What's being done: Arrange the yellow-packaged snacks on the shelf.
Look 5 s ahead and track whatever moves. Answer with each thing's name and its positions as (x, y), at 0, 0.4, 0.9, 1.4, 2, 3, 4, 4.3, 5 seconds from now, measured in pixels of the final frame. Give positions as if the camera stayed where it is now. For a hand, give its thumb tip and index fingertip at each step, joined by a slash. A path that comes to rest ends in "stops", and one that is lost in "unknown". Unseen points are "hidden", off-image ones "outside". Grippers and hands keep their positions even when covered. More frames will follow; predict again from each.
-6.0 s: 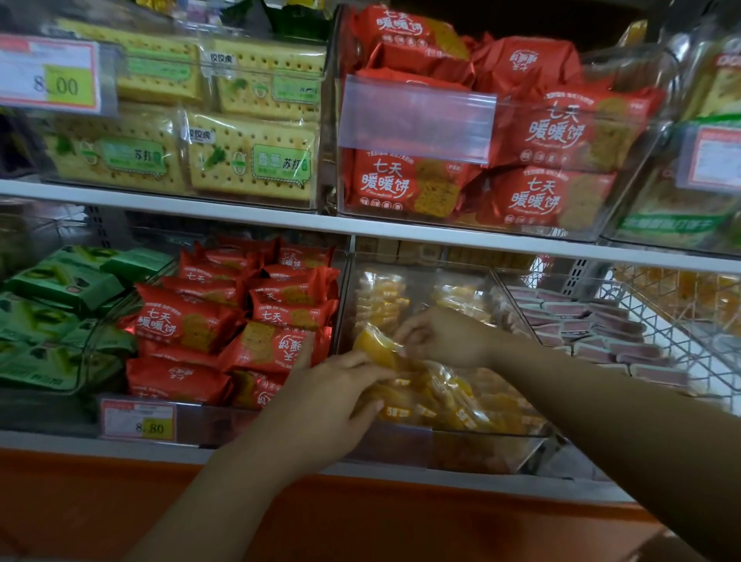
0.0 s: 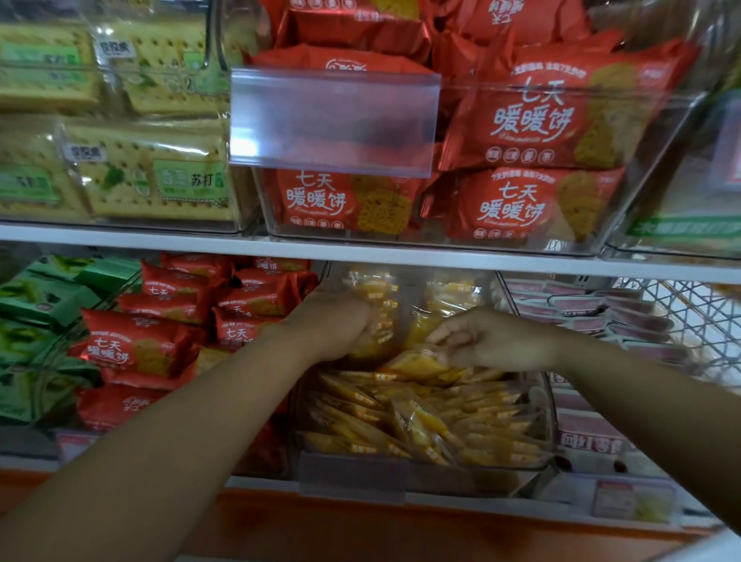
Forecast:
yellow snack packet: (417, 364) (363, 346) (367, 355) hidden hidden hidden hidden hidden hidden
yellow snack packet: (424, 326) (424, 326) (424, 326) (425, 332) (392, 354) hidden hidden hidden hidden
yellow snack packet: (423, 428) (423, 428) (423, 428) (423, 428) (423, 428) (413, 399) (378, 371) (348, 370) hidden
left hand: (367, 325)/(364, 333) (368, 316)/(370, 319) (349, 462)/(381, 365) (360, 435)/(377, 339) (367, 421)/(343, 354) (356, 447)/(338, 404) (350, 447)/(357, 412) (351, 447)/(353, 405) (395, 420)/(382, 359)
right hand: (436, 362)/(420, 351) (372, 340)/(362, 340) (421, 375)/(412, 368) (445, 346)/(441, 355) (418, 351)/(402, 347) (406, 414)/(409, 378) (383, 361)/(396, 357) (349, 366)/(348, 336) (427, 380)/(426, 382)

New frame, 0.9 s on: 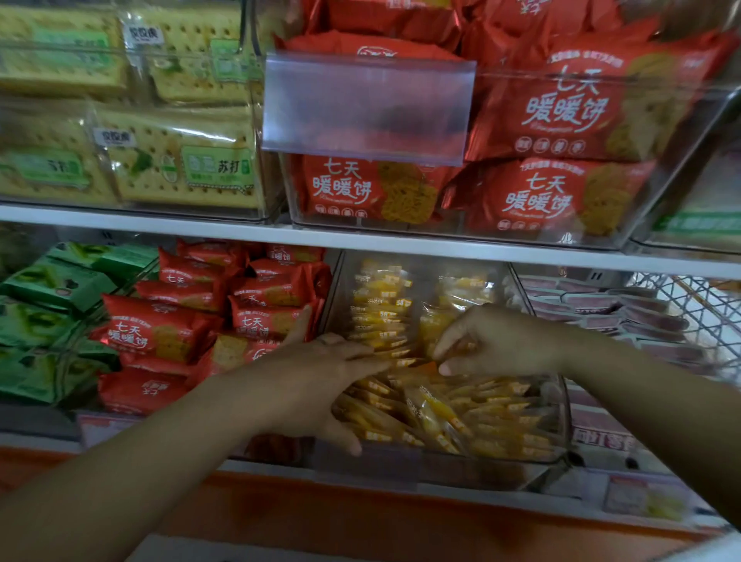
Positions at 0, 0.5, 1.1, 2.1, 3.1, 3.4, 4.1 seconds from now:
yellow snack packet: (435, 324) (440, 326) (408, 345) hidden hidden hidden hidden
yellow snack packet: (438, 417) (438, 417) (438, 417) (431, 390) (398, 361) (368, 359) hidden
left hand: (365, 450)/(396, 356) (376, 425)/(392, 331) (383, 410)/(358, 345) (372, 436)/(353, 394) (367, 435)/(372, 402) (367, 435)/(368, 395) (411, 411)/(397, 351)
right hand: (437, 368)/(427, 360) (459, 340)/(454, 349) (433, 344)/(419, 339) (421, 405)/(424, 370) (400, 352)/(413, 349) (366, 356)/(365, 326) (443, 372)/(441, 374)

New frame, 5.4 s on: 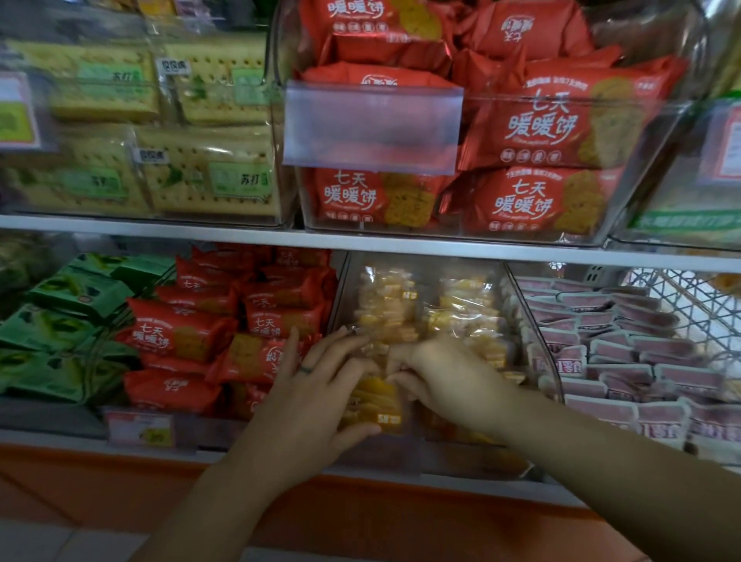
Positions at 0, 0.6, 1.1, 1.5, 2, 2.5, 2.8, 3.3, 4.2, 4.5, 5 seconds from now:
yellow snack packet: hidden (430, 366) (435, 361) (437, 354) (497, 351) (494, 353) (494, 353) hidden hidden hidden hidden
left hand: (382, 430)/(375, 374) (398, 379)/(388, 349) (435, 339)/(445, 335) (422, 329)/(428, 335) (491, 334)/(496, 337) (471, 317)/(476, 318) (441, 324)/(442, 319) (452, 322)/(453, 333) (453, 312)/(458, 317) (455, 307)/(460, 304) (455, 322)/(459, 325)
right hand: (387, 375)/(384, 379) (495, 328)/(475, 320) (525, 404)/(493, 355) (513, 400)/(495, 380) (506, 406)/(481, 373) (513, 400)/(491, 374) (489, 339)/(470, 310) (503, 361)/(481, 349) (502, 370)/(482, 348) (507, 374)/(481, 349) (497, 370)/(479, 343)

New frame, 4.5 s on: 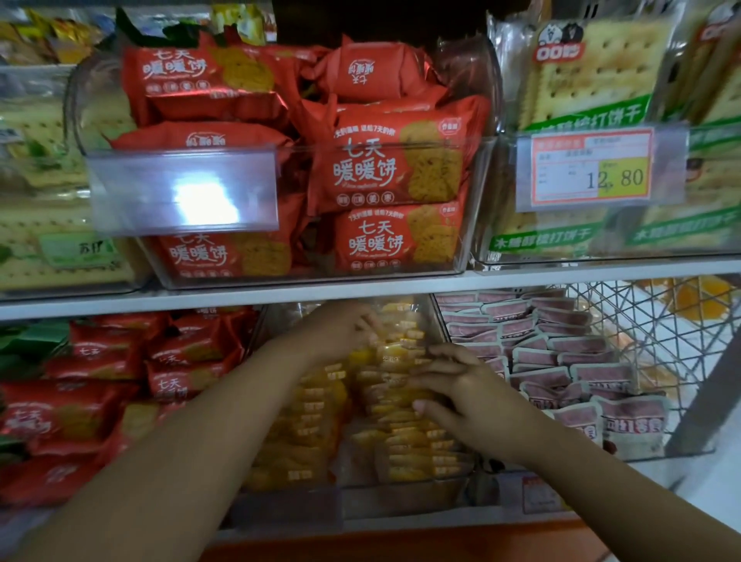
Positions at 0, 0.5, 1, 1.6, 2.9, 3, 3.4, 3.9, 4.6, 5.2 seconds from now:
left hand: (375, 336)/(380, 332) (376, 352)/(383, 353) (386, 361)/(390, 367) (391, 387)/(373, 349) (421, 471)/(356, 376) (425, 479)/(359, 377) (440, 471)/(370, 358) (436, 456)/(349, 369) (441, 467)/(366, 367) (359, 341)/(369, 326)
right hand: (414, 405)/(399, 378) (409, 401)/(396, 372) (417, 399)/(406, 385) (444, 420)/(430, 383) (444, 472)/(433, 390) (443, 465)/(434, 385) (443, 460)/(431, 397) (442, 465)/(439, 412) (446, 477)/(419, 419) (417, 366)/(408, 333)

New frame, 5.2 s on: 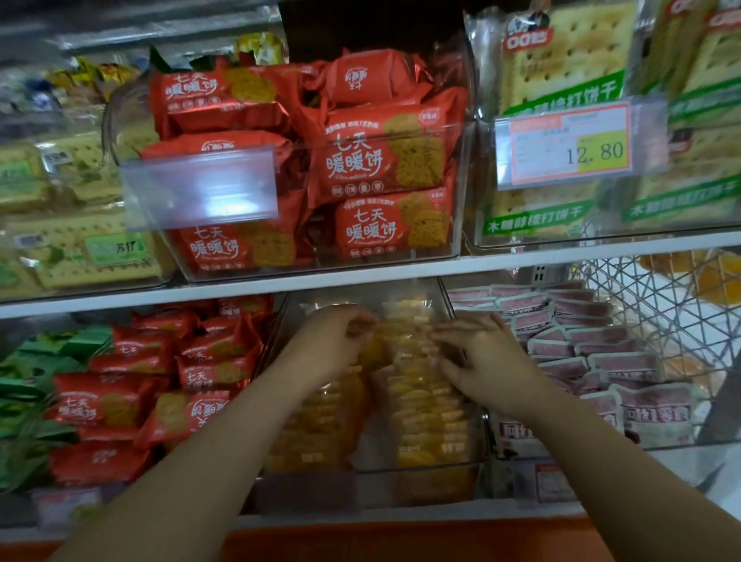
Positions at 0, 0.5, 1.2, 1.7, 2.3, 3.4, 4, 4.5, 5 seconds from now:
yellow snack packet: (373, 345) (377, 346) (412, 327) (408, 323) (403, 332) hidden hidden hidden hidden
left hand: (369, 333)/(380, 319) (379, 329)/(383, 328) (414, 314)/(413, 315) (399, 308)/(407, 303) (387, 392)/(392, 365) (253, 416)/(274, 394) (234, 395)/(255, 366) (242, 397)/(260, 371) (243, 400)/(262, 375)
right hand: (425, 355)/(418, 325) (425, 358)/(417, 327) (423, 363)/(410, 345) (425, 360)/(408, 341) (421, 399)/(407, 353) (333, 379)/(329, 346) (348, 366)/(347, 369) (321, 372)/(324, 386) (332, 357)/(329, 354)

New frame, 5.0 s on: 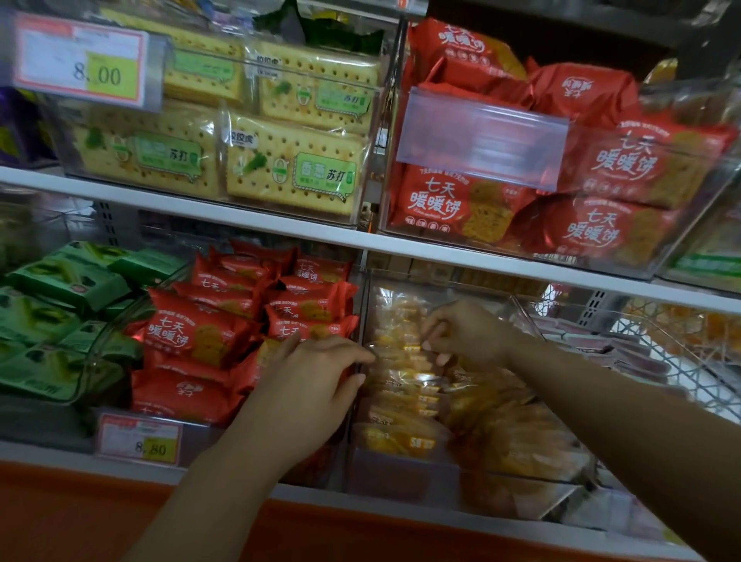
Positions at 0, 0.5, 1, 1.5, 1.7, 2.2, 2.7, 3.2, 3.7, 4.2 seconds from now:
left hand: (366, 367)/(383, 346) (367, 364)/(382, 342) (358, 324)/(371, 312) (350, 337)/(364, 333) (347, 341)/(364, 334) (347, 340)/(362, 332) (349, 337)/(364, 333) (347, 341)/(365, 333) (348, 339)/(366, 330) (410, 443)/(424, 391)
right hand: (424, 347)/(422, 344) (418, 346)/(416, 356) (424, 311)/(425, 313) (411, 289)/(413, 294) (406, 304)/(407, 313) (438, 280)/(428, 280) (407, 299)/(401, 305) (404, 316)/(389, 292) (428, 373)/(417, 319) (445, 428)/(426, 379)

